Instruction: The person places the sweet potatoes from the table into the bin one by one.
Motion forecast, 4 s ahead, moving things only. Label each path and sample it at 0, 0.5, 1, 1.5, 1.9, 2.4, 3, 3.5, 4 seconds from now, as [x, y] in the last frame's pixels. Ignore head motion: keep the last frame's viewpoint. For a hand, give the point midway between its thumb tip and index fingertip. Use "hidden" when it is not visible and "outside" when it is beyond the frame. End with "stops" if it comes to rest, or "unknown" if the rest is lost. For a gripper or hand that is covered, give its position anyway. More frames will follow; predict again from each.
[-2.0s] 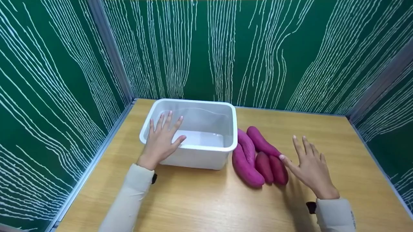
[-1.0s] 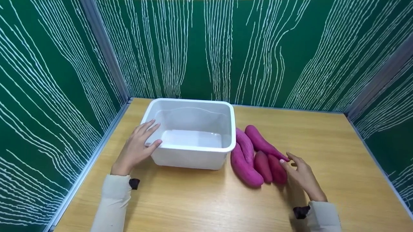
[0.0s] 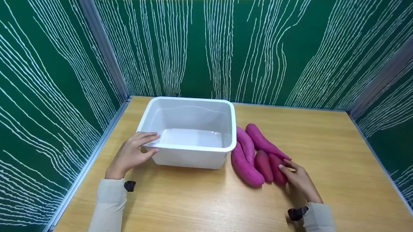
short dark red sweet potato: [277, 169] [277, 169] [278, 170] [278, 170] [278, 169] [278, 169] [278, 170] [278, 167] [277, 158]
right hand: [290, 161] [290, 162] [289, 163] [289, 163] [289, 163] [288, 163] [289, 163] [290, 159] [288, 151]

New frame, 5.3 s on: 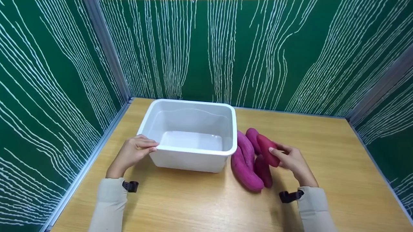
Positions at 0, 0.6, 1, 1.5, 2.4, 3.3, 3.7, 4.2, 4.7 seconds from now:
short dark red sweet potato: [268, 151] [264, 144] [258, 136] [251, 129] [238, 119] [226, 115] [224, 114] [221, 114] [220, 114]
right hand: [280, 144] [275, 138] [269, 129] [261, 122] [247, 113] [236, 109] [233, 108] [230, 107] [229, 108]

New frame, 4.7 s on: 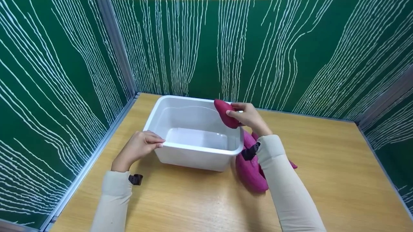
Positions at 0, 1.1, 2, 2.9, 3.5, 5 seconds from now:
short dark red sweet potato: [227, 113] [200, 147] stops
right hand: [236, 108] [243, 111] [259, 122] [274, 139] [280, 149] [278, 165]

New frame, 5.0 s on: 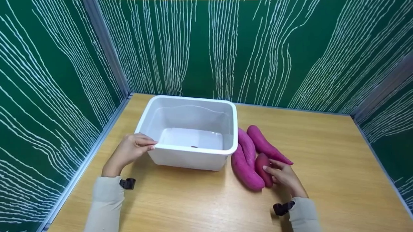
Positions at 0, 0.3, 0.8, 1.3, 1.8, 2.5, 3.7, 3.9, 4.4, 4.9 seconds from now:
short dark red sweet potato: [264, 170] [264, 170] [264, 170] [264, 170] [264, 170] [264, 171] [267, 167] [268, 165] [268, 158] [266, 152]
right hand: [274, 162] [274, 162] [274, 162] [274, 162] [274, 163] [275, 163] [277, 158] [278, 155] [278, 149] [277, 145]

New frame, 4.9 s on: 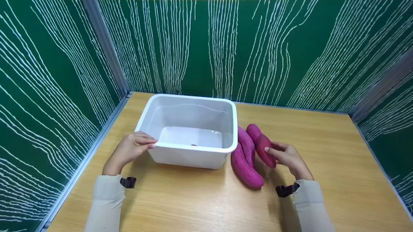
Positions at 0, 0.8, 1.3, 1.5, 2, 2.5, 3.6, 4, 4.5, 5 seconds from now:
short dark red sweet potato: [265, 151] [267, 144] [265, 139] [264, 136] [261, 131] [256, 124] [241, 117] [233, 115] [228, 114] [225, 114]
right hand: [276, 144] [277, 137] [274, 132] [274, 129] [271, 124] [265, 118] [247, 111] [240, 109] [236, 107] [233, 108]

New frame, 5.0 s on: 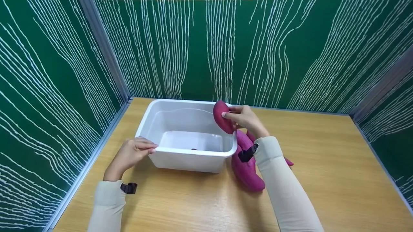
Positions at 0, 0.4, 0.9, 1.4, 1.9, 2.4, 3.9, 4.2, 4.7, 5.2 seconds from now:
short dark red sweet potato: [223, 117] [220, 117] [220, 117] [211, 138] stops
right hand: [232, 111] [230, 112] [230, 111] [231, 110] [232, 112] [236, 113] [271, 124] [276, 128] [278, 135] [281, 139]

